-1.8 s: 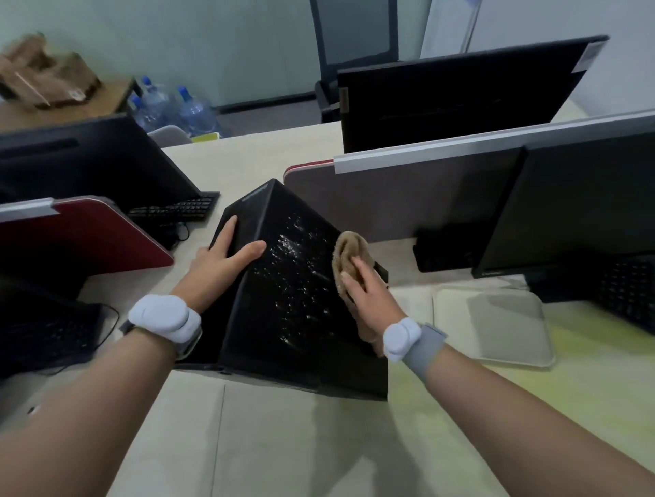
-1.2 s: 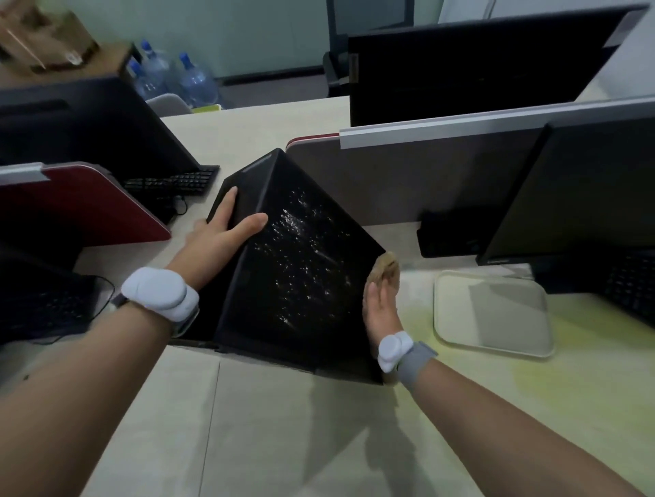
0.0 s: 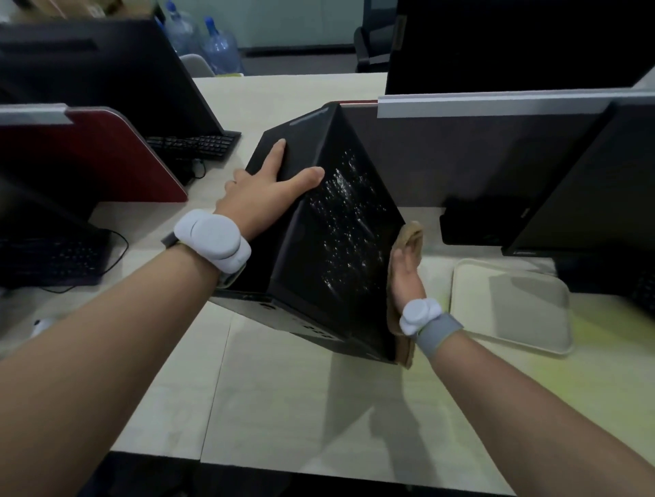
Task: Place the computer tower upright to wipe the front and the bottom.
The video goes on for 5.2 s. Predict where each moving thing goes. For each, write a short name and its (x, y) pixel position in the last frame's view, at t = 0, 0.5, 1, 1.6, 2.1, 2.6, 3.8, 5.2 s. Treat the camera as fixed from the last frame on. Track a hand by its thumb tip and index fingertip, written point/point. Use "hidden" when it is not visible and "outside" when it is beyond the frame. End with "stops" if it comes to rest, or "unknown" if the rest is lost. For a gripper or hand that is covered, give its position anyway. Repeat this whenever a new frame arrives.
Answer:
black computer tower: (312, 238) (327, 236) (317, 238) (321, 231) (315, 239) (309, 240) (318, 238) (329, 234)
tan towel: (401, 282) (375, 328) (402, 229) (358, 270) (393, 248) (344, 158) (351, 218) (352, 306)
left hand: (323, 167)/(285, 135) (344, 172)/(300, 135) (321, 165)/(286, 133) (339, 169)/(296, 134) (314, 163)/(282, 132) (299, 151)/(283, 131) (322, 158)/(298, 134) (329, 158)/(304, 135)
right hand: (397, 249)/(407, 243) (379, 311)/(389, 295) (395, 207)/(401, 205) (347, 269)/(362, 241) (389, 219)/(395, 215) (328, 173)/(336, 139) (331, 254)/(339, 201) (343, 325)/(345, 274)

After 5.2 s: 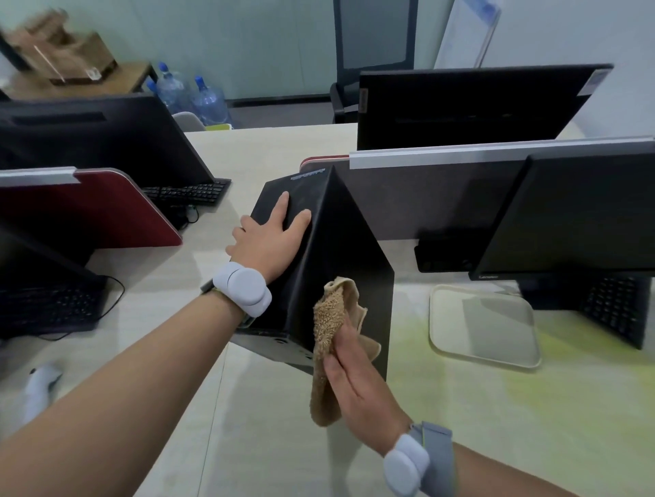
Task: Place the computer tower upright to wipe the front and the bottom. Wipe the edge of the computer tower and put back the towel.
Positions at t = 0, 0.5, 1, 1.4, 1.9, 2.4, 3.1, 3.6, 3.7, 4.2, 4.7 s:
black computer tower: (312, 272) (312, 272) (332, 272) (334, 274) (356, 278) (379, 281) (372, 289) (372, 289) (372, 289) (372, 289) (361, 288)
tan towel: (333, 333) (343, 288) (373, 348) (368, 291) (400, 236) (421, 318) (537, 307) (537, 334) (546, 349) (546, 422) (419, 377)
left hand: (308, 211)/(287, 192) (305, 211)/(284, 192) (342, 215)/(313, 192) (338, 209)/(294, 187) (362, 201)/(315, 194) (369, 187)/(344, 200) (545, 284)/(532, 314) (537, 328)/(529, 308) (553, 343)/(542, 317) (477, 398)/(466, 365) (358, 359)/(345, 292)
right hand: (326, 350)/(326, 306) (332, 291)/(339, 261) (372, 340)/(373, 331) (356, 272)/(366, 245) (397, 218)/(397, 204) (414, 274)/(407, 270) (561, 262)/(519, 252) (615, 288)/(563, 301) (601, 313)/(543, 300) (553, 404)/(550, 373) (416, 387)/(419, 344)

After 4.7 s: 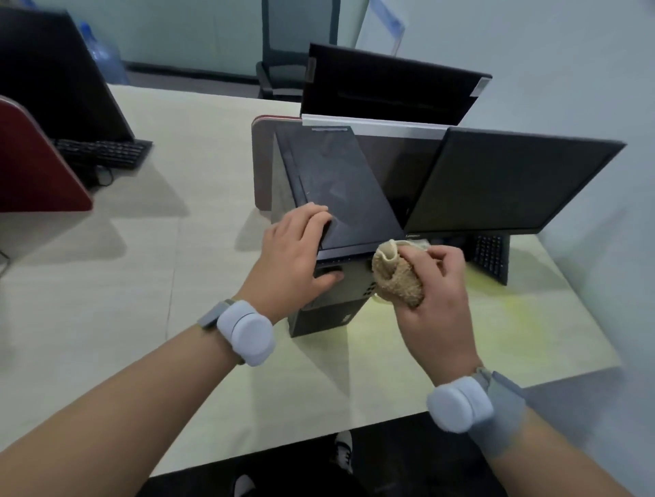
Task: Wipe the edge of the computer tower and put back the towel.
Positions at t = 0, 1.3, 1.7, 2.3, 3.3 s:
black computer tower: (336, 220) (332, 221) (334, 218) (334, 206) (334, 206)
tan towel: (397, 275) (437, 260) (312, 291) (439, 266) (447, 262)
left hand: (340, 276)/(328, 219) (336, 277)/(323, 228) (313, 263)/(323, 222) (421, 243)/(412, 247) (437, 268)/(424, 264)
right hand: (393, 286)/(398, 246) (440, 263)/(447, 229) (314, 302)/(308, 274) (454, 237)/(452, 216) (464, 258)/(457, 254)

